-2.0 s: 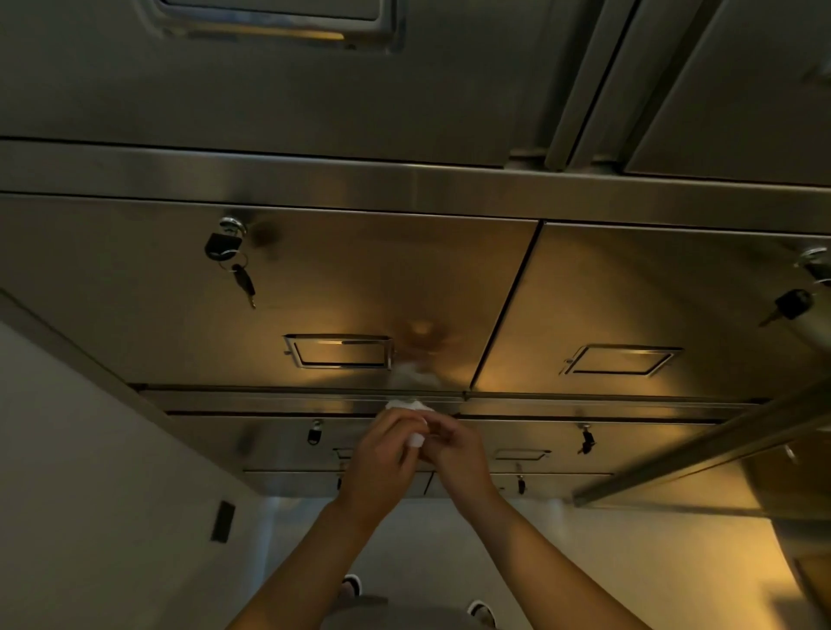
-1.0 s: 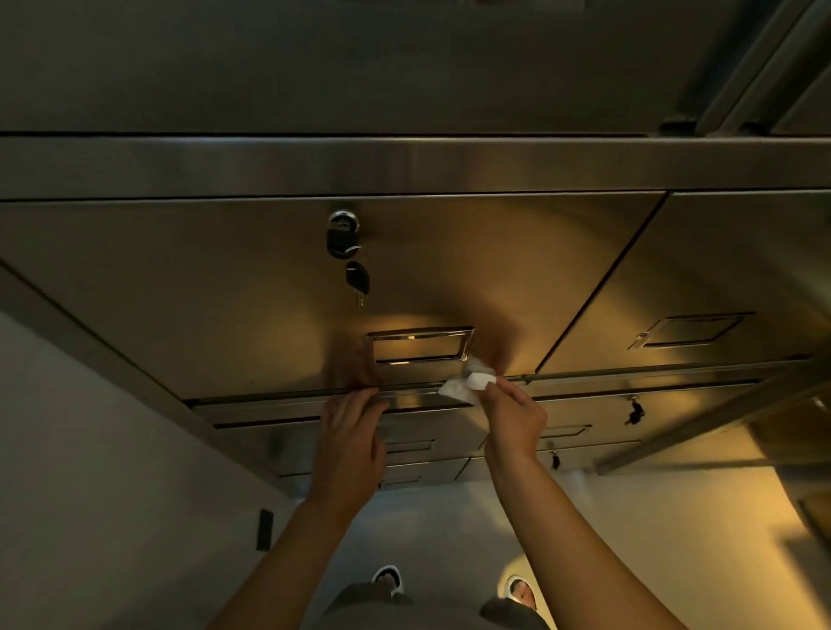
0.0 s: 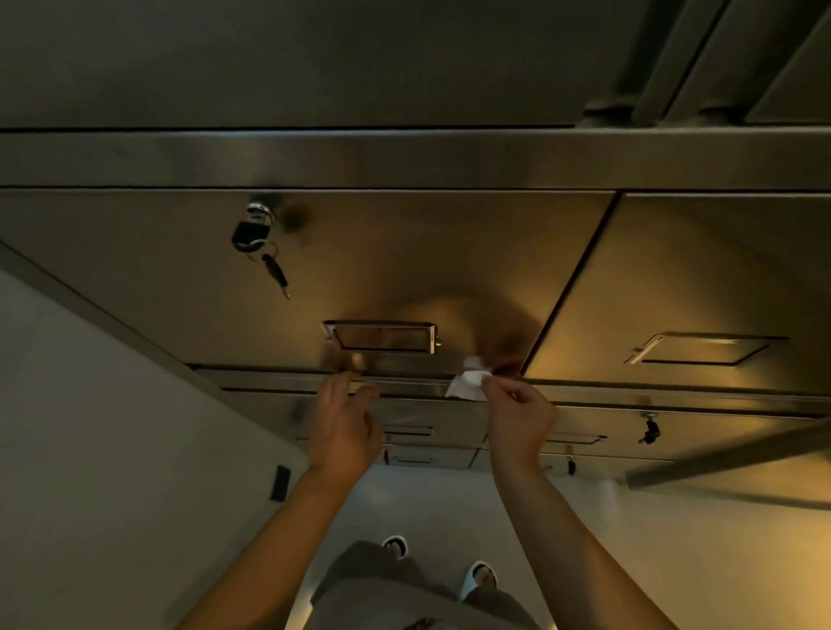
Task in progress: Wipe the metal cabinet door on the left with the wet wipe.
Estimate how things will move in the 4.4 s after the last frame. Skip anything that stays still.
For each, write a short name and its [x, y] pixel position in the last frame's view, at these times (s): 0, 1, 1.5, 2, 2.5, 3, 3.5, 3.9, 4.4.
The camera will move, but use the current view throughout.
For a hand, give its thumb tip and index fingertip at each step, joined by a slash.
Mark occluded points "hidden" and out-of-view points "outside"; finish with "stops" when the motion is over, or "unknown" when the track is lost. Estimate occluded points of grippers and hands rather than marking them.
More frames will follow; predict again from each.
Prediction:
white wet wipe: [469, 384] [353, 380] [242, 375] [181, 375] [241, 375] [343, 380] [425, 384] [470, 385] [493, 388]
left hand: [365, 423]/[372, 400] [263, 416]/[281, 383] [222, 429]/[227, 383] [215, 450]/[204, 397] [219, 428]/[225, 379] [313, 424]/[325, 379] [381, 432]/[395, 386] [416, 434]/[428, 388] [430, 438]/[445, 394]
right hand: [485, 382]/[488, 379] [370, 375]/[369, 370] [258, 373]/[261, 372] [185, 370]/[193, 369] [249, 374]/[258, 371] [356, 376]/[360, 376] [440, 381]/[444, 379] [486, 381]/[490, 379] [511, 384]/[514, 381]

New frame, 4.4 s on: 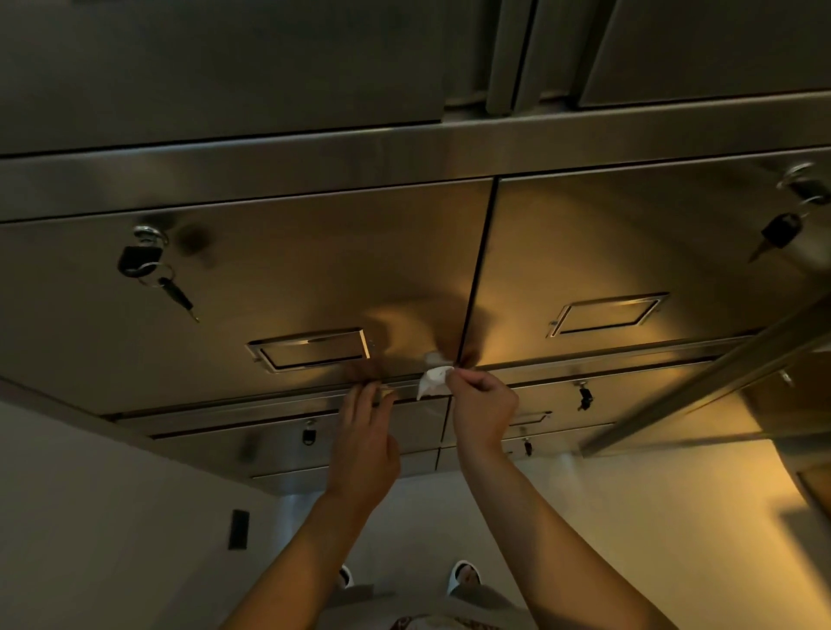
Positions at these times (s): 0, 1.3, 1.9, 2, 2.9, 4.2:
white wet wipe: [435, 382] [255, 405] [133, 421] [117, 422] [281, 401] [481, 372]
left hand: [382, 443]/[391, 397] [196, 483]/[210, 425] [147, 521]/[150, 455] [151, 515]/[146, 451] [248, 457]/[260, 409] [471, 436]/[483, 380]
right hand: [451, 375]/[453, 372] [268, 401]/[272, 396] [145, 416]/[151, 415] [127, 419]/[133, 418] [295, 397]/[300, 392] [495, 380]/[492, 368]

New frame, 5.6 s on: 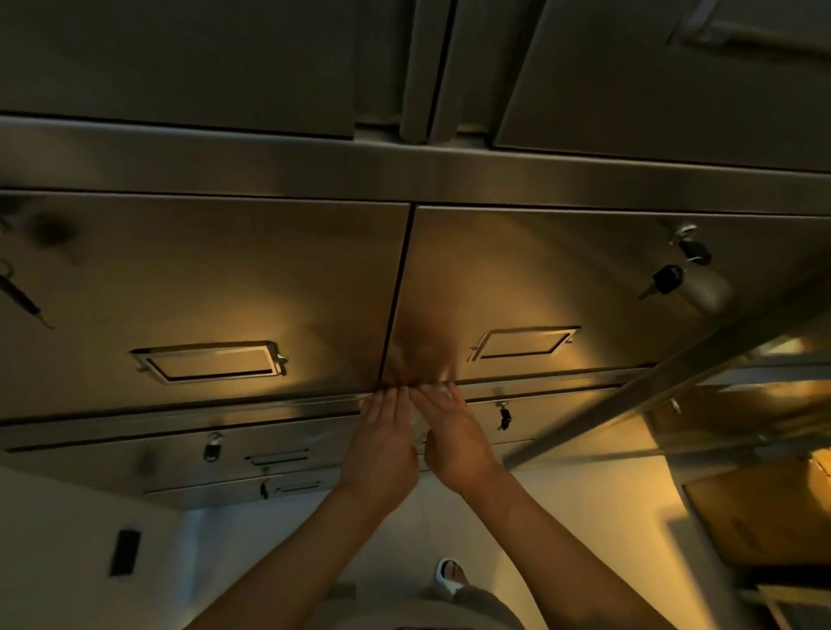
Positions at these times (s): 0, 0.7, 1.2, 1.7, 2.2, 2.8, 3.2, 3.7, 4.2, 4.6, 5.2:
white wet wipe: [415, 408] [515, 397] [604, 394] [637, 391] [596, 394] [474, 401] [412, 406] [420, 404] [511, 397] [576, 395] [635, 391]
left hand: [407, 450]/[399, 391] [508, 440]/[499, 397] [598, 417]/[589, 375] [632, 416]/[630, 372] [583, 416]/[589, 377] [455, 430]/[461, 401] [393, 438]/[401, 409] [408, 440]/[411, 402] [497, 435]/[500, 397] [572, 418]/[560, 388] [629, 418]/[628, 368]
right hand: [434, 435]/[408, 393] [536, 421]/[508, 383] [628, 409]/[594, 375] [647, 409]/[625, 373] [608, 414]/[590, 375] [495, 423]/[468, 390] [434, 434]/[407, 398] [443, 423]/[415, 391] [532, 412]/[502, 383] [596, 403]/[563, 376] [644, 407]/[628, 367]

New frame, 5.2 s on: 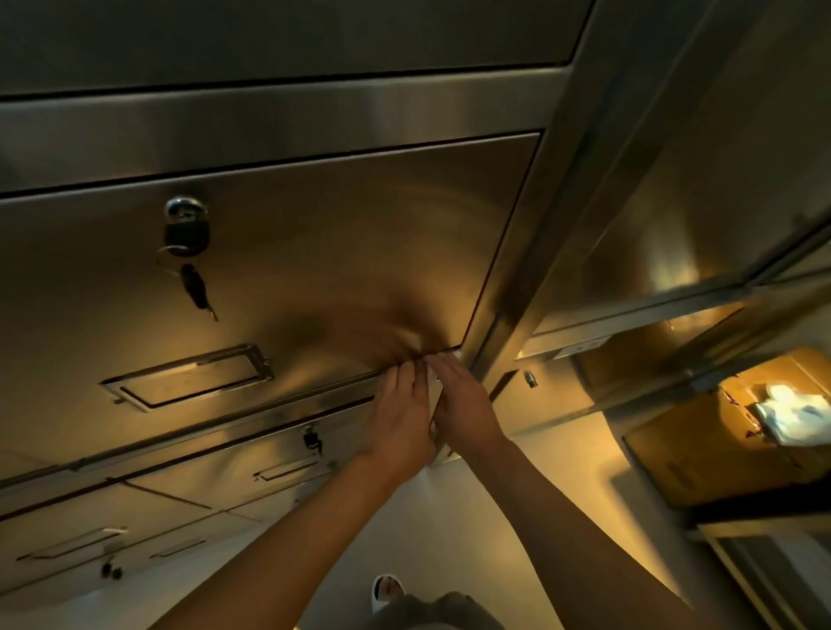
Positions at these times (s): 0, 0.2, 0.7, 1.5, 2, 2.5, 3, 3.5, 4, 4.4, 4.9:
white wet wipe: [434, 384] [428, 381] [421, 374] [412, 433] [393, 426] [432, 370] [422, 359] [358, 377] [241, 412] [127, 450] [47, 477]
left hand: [425, 418]/[421, 360] [407, 414]/[417, 363] [382, 425]/[404, 385] [397, 435]/[398, 436] [369, 440]/[383, 426] [351, 446]/[382, 409] [325, 460]/[349, 416] [272, 474]/[296, 434] [142, 520]/[180, 468] [21, 569]/[64, 491] outside/[6, 525]
right hand: [450, 399]/[426, 357] [439, 396]/[423, 362] [417, 394]/[407, 384] [408, 428]/[413, 411] [393, 427]/[400, 400] [434, 380]/[438, 370] [420, 365]/[422, 357] [356, 384]/[353, 380] [247, 416]/[237, 411] [137, 451]/[129, 448] [55, 476]/[58, 473]

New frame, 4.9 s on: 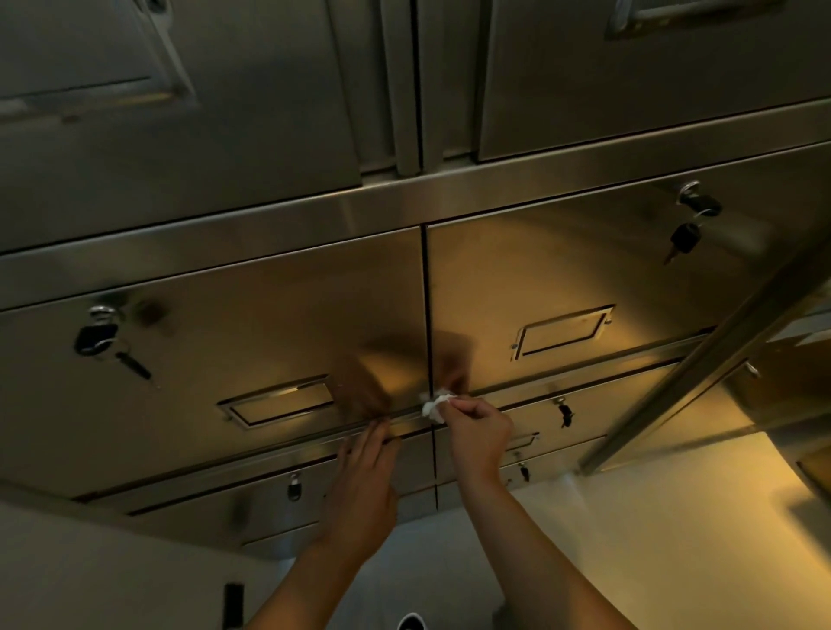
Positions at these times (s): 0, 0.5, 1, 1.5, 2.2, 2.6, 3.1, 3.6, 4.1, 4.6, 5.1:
white wet wipe: [436, 408] [494, 391] [602, 360] [705, 332] [640, 349] [543, 378] [454, 402] [421, 417] [407, 446] [406, 440] [408, 436]
left hand: [385, 496]/[401, 444] [445, 469]/[461, 426] [552, 423]/[562, 385] [606, 413]/[615, 379] [581, 424]/[593, 389] [501, 445]/[513, 403] [424, 472]/[439, 434] [365, 509]/[381, 487] [375, 526]/[380, 482] [414, 498]/[405, 439] [404, 502]/[402, 437]
right hand: [440, 408]/[445, 405] [500, 390]/[507, 384] [607, 359]/[614, 355] [710, 331]/[718, 329] [645, 349]/[652, 347] [547, 378]/[554, 377] [458, 401]/[466, 399] [424, 424]/[430, 420] [413, 452]/[418, 441] [423, 462]/[405, 445] [439, 475]/[410, 431]

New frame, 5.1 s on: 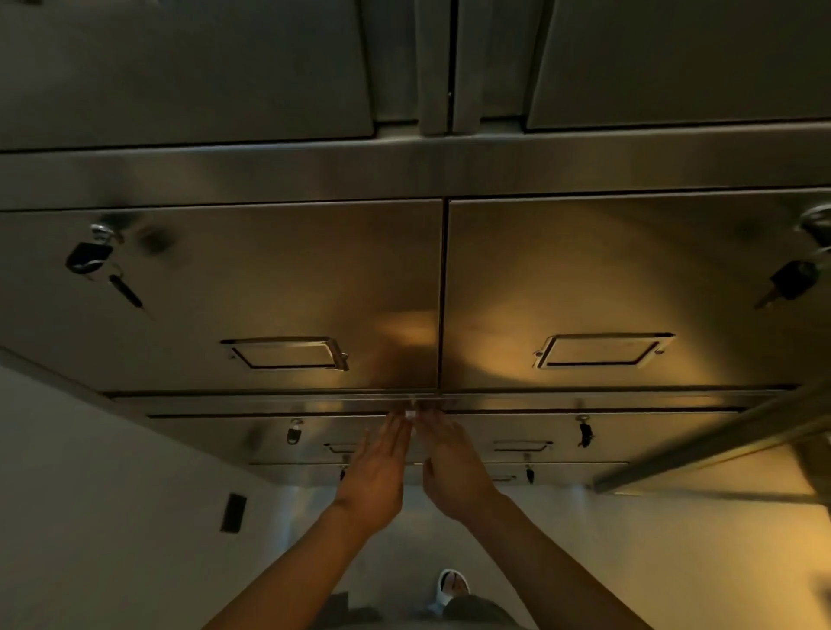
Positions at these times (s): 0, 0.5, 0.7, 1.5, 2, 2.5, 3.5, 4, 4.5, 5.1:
white wet wipe: [410, 414] [364, 416] [339, 417] [225, 418] [160, 419] [193, 420] [332, 416] [406, 416] [428, 416] [414, 417]
left hand: [391, 476]/[404, 414] [339, 468]/[359, 414] [319, 461]/[336, 412] [208, 463]/[223, 418] [166, 469]/[159, 419] [198, 479]/[195, 426] [324, 470]/[335, 420] [393, 467]/[405, 407] [397, 474]/[418, 422] [394, 472]/[406, 415]
right hand: [432, 461]/[413, 410] [382, 464]/[368, 408] [358, 476]/[345, 421] [243, 473]/[230, 420] [160, 472]/[172, 428] [210, 464]/[196, 418] [356, 464]/[335, 413] [421, 470]/[412, 415] [438, 472]/[428, 412] [439, 473]/[427, 410]

